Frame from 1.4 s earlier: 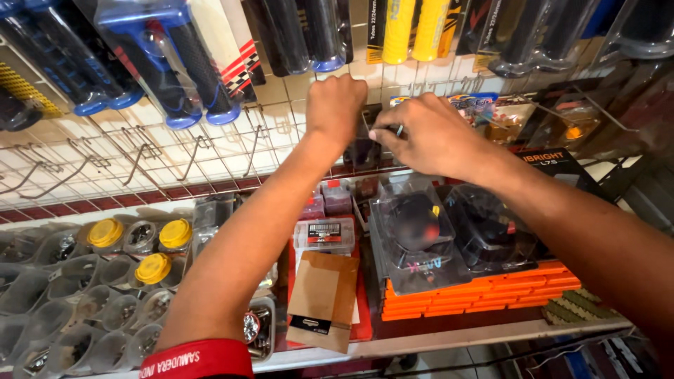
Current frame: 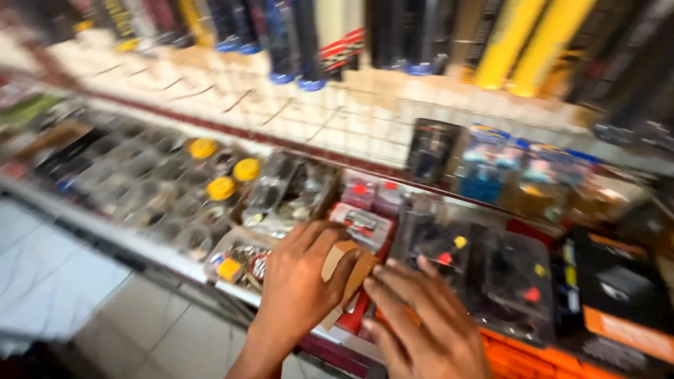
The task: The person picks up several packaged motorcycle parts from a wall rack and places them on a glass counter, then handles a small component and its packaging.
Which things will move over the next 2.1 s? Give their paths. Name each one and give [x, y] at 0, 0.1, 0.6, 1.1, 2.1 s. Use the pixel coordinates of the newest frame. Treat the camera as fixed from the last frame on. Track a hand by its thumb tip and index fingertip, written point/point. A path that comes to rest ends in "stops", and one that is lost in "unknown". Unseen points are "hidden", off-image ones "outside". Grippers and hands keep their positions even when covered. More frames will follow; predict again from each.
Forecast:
left hand: [356, 255]/[348, 237] [343, 275]/[332, 258] outside outside unknown
right hand: [369, 323]/[372, 282] [361, 347]/[357, 307] outside outside unknown

